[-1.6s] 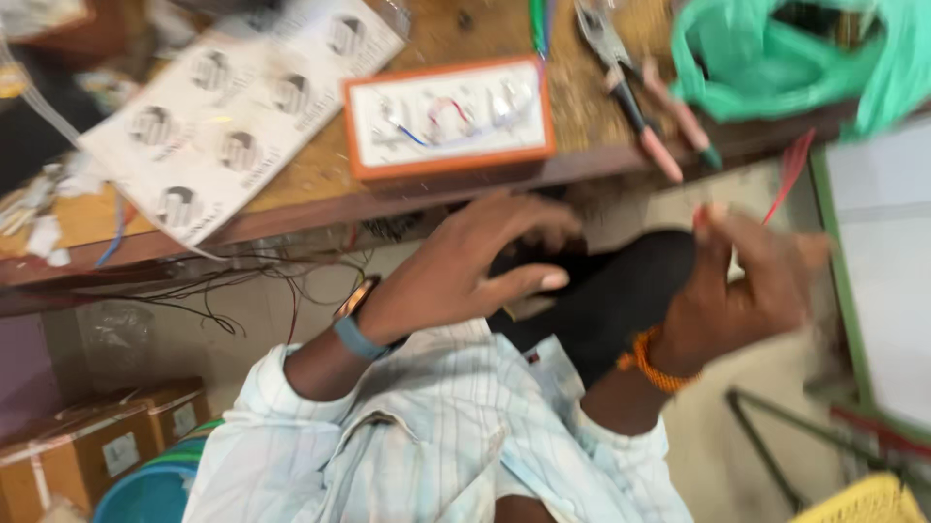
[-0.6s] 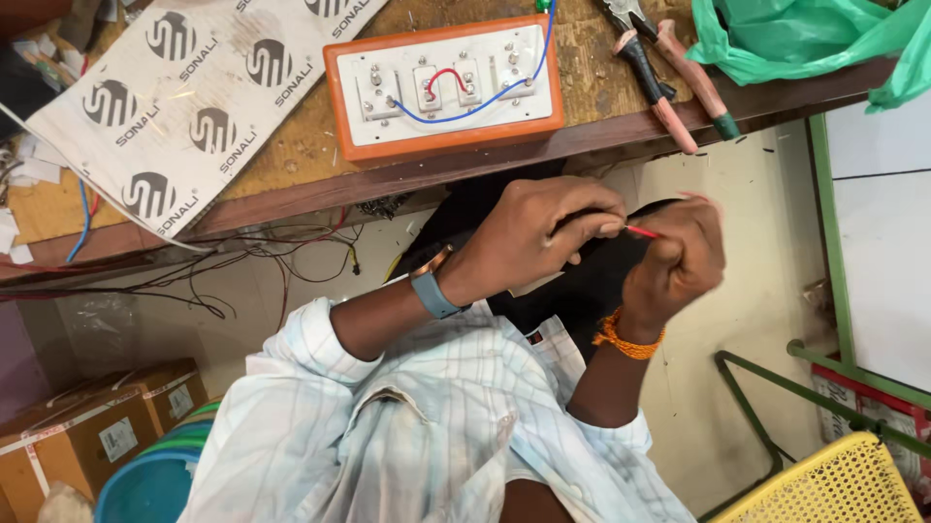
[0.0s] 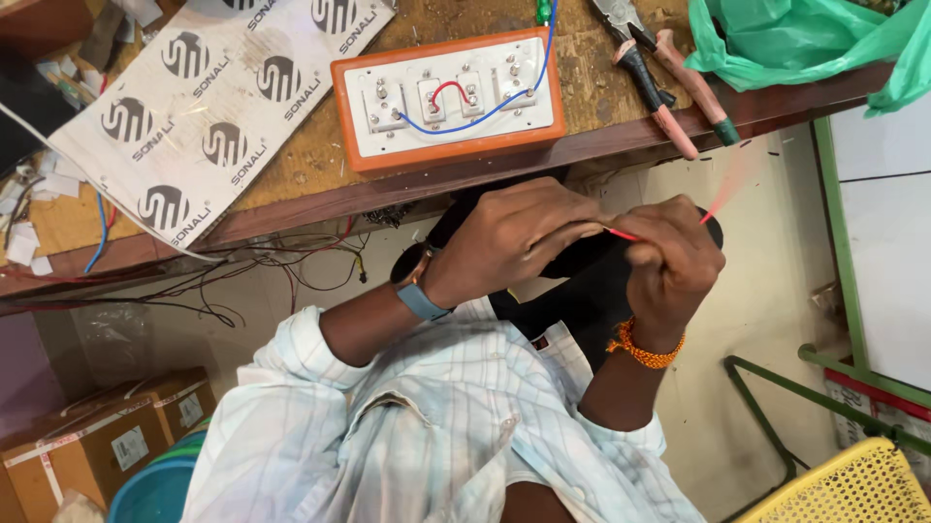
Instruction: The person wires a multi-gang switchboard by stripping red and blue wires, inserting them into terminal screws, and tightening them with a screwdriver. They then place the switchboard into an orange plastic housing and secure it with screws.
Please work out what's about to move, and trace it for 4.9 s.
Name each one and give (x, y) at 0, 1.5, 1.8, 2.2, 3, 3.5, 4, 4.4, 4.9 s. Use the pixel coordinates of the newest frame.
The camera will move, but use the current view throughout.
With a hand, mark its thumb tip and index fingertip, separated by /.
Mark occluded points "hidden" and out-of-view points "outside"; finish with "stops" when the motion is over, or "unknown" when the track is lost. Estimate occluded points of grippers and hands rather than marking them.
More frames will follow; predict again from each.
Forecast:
white switchboard panel: (449, 96) (449, 96) (449, 96) (449, 96) (449, 96) (448, 76) stops
red wire: (698, 222) (652, 231) (585, 226) (659, 237) (662, 210) (617, 15) outside outside (593, 7)
left hand: (586, 237)/(596, 209) (571, 228)/(581, 217) (565, 226)/(572, 219) (560, 231)/(573, 216) (541, 220)/(520, 154) (435, 78)/(427, 55) (452, 81)/(440, 73) (458, 91)/(450, 69) (456, 88)/(447, 71)
right hand: (606, 243)/(627, 216) (587, 223)/(594, 218) (579, 230)/(588, 225) (576, 220)/(588, 222) (589, 200)/(592, 192) (496, 71)/(505, 52) (493, 69)/(499, 47) (498, 67)/(500, 48) (490, 68)/(492, 48)

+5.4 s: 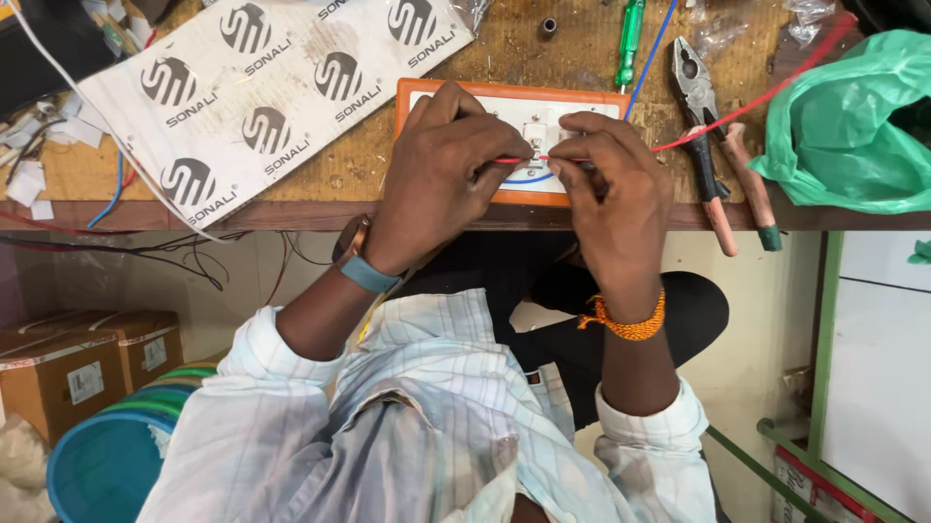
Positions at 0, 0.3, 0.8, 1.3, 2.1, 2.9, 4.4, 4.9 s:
red wire: (698, 132) (710, 154) (682, 183) (623, 187) (589, 180) (587, 188) (543, 167) (541, 166)
green-handled screwdriver: (630, 41) (630, 41) (630, 41) (635, 32) (645, 127) (607, 126) (581, 146) (572, 147)
left hand: (516, 166)/(521, 152) (514, 168)/(518, 152) (534, 175)/(538, 143) (526, 164)/(526, 152) (524, 164)/(514, 149) (524, 164)/(521, 139) (521, 160)/(521, 129) (524, 159)/(515, 140)
right hand: (556, 160)/(561, 150) (547, 162)/(555, 154) (869, 197)/(887, 158) (616, 50)/(663, 16) (559, 136)/(628, 82) (526, 159)/(553, 91) (522, 167)/(532, 124) (509, 180)/(514, 104)

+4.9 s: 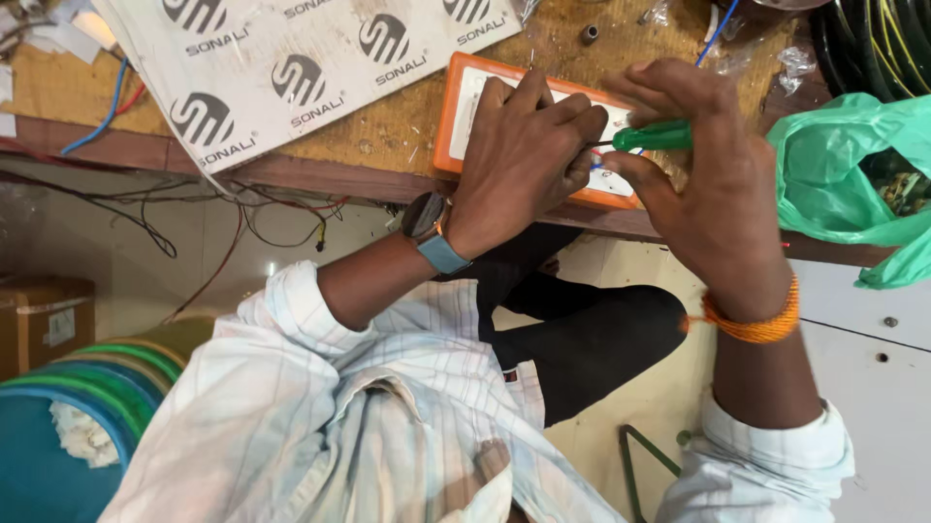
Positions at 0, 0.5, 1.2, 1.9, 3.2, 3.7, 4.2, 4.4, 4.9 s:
white switchboard panel: (550, 132) (547, 133) (544, 127) (548, 129) (549, 126) (557, 121) (748, 353) (671, 396) (544, 341)
orange plastic housing: (544, 132) (544, 132) (544, 132) (544, 132) (544, 132) (544, 132) (553, 136) (554, 137) (538, 114)
red wire: (599, 157) (645, 189) (637, 180) (617, 164) (658, 39) (641, 113) (788, 409) (758, 415) (641, 332)
blue wire: (708, 46) (708, 46) (708, 46) (708, 46) (685, 84) (652, 157) (748, 405) (769, 399) (655, 337)
green-handled screwdriver: (655, 137) (670, 122) (672, 122) (640, 105) (731, 45) stops
left hand: (582, 148)/(583, 128) (578, 152)/(586, 131) (573, 150)/(588, 114) (581, 155)/(619, 48) (615, 105)/(606, 80) (484, 30)/(467, 27) (540, 97)/(558, 55) (538, 93)/(577, 40) (515, 183)/(477, 74)
right hand: (605, 154)/(654, 76) (633, 141)/(675, 66) (628, 133)/(659, 76) (596, 135)/(652, 75) (715, 23)/outside (766, 35)/(734, 24) (891, 408)/(878, 410) (765, 431)/(755, 435) (642, 353)/(634, 346)

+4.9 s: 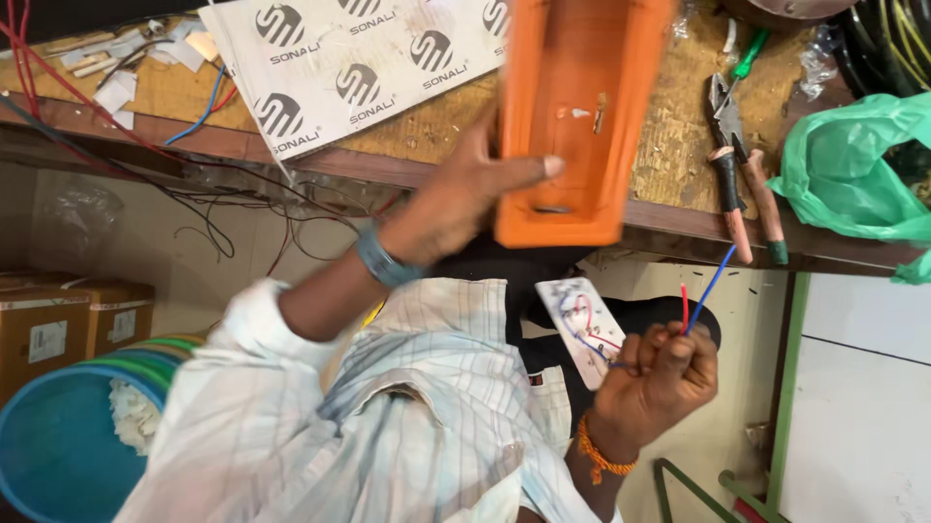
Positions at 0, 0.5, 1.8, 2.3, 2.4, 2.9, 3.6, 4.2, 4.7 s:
white switchboard panel: (585, 331) (611, 291) hidden (571, 316) (570, 318) (574, 325) (559, 325) (595, 362) (635, 372)
orange plastic housing: (579, 109) (617, 150) (537, 299) (532, 297) (524, 298) (519, 303) (516, 296) (540, 325) (551, 330)
red wire: (684, 323) (661, 294) hidden hidden hidden hidden (512, 334) (531, 371) (543, 365)
blue wire: (695, 312) (638, 222) (509, 322) (489, 290) (489, 296) (509, 311) (507, 328) (520, 364) (536, 364)
left hand: (558, 168)/(524, 78) (607, 213)/(550, 124) (518, 353)/(516, 265) (500, 333)/(501, 263) (493, 326)/(491, 262) (481, 311)/(482, 267) (471, 269)/(478, 282) (497, 279)/(516, 295) (519, 300)/(544, 322)
right hand: (685, 342)/(676, 337) (640, 253)/(650, 256) (517, 316)/(520, 310) (524, 334)/(519, 302) (527, 337)/(520, 299) (516, 319)/(543, 285) (590, 333)/(602, 322) (657, 378)/(643, 337) (703, 392)/(678, 331)

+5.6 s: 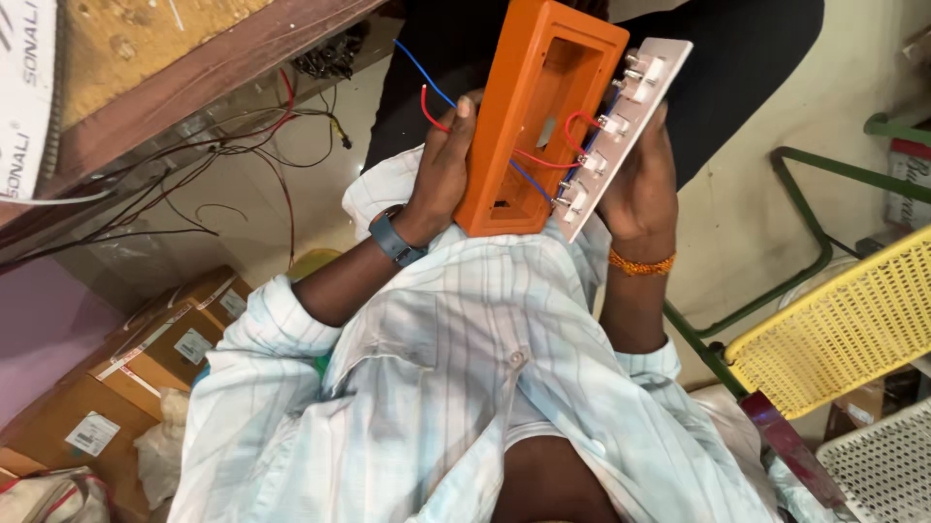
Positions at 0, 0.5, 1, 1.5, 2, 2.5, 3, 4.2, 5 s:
white switchboard panel: (621, 138) (560, 122) (546, 120) (601, 168) (574, 168) (386, 103) outside outside outside
orange plastic housing: (538, 119) (518, 118) (532, 110) (595, 135) (574, 117) (396, 84) outside outside outside
red wire: (444, 125) (426, 117) (434, 138) (488, 157) (499, 50) outside outside outside outside
blue wire: (448, 100) (429, 94) (460, 62) (556, 42) outside outside outside outside outside
left hand: (463, 99)/(507, 96) (454, 100)/(492, 93) (484, 140)/(475, 68) (542, 199)/(546, 65) (486, 251)/(365, 127) (268, 131)/(207, 12) (162, 76)/outside outside outside
right hand: (662, 112)/(628, 74) (566, 133)/(614, 69) (541, 140)/(606, 62) (691, 155)/(678, 40) (699, 194)/(680, 65) (518, 148)/outside (425, 13)/outside outside outside

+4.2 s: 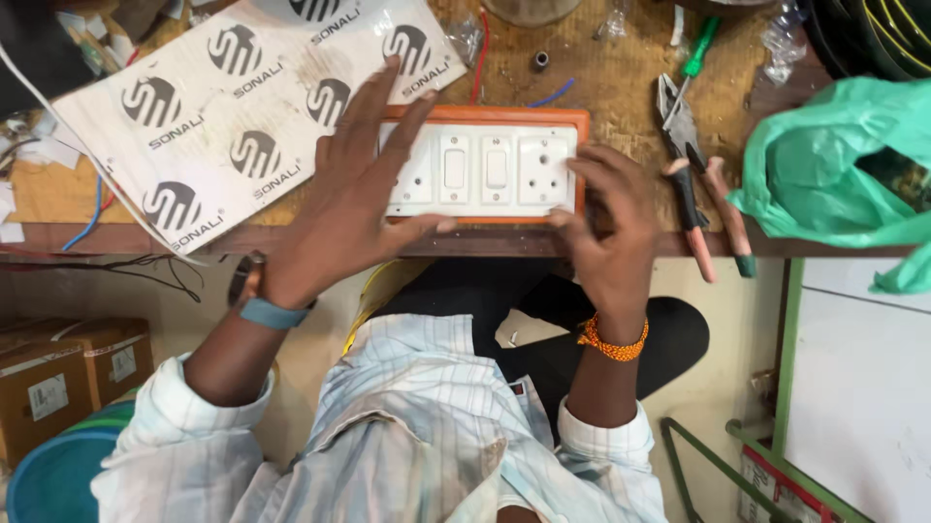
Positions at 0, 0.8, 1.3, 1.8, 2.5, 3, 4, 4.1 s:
white switchboard panel: (477, 170) (480, 167) (484, 179) (484, 177) (484, 174) (481, 177) (483, 187) (485, 187)
orange plastic housing: (477, 164) (484, 169) (484, 181) (484, 181) (484, 181) (482, 175) (484, 186) (485, 186)
left hand: (450, 229)/(428, 100) (407, 200)/(397, 90) (451, 226)/(506, 147) unknown
right hand: (552, 215)/(577, 171) (554, 192)/(575, 164) (571, 225)/(603, 157) (600, 264)/(603, 202) (604, 227)/(600, 206) (583, 211)/(596, 178) (516, 170)/(555, 166) (525, 171)/(556, 169)

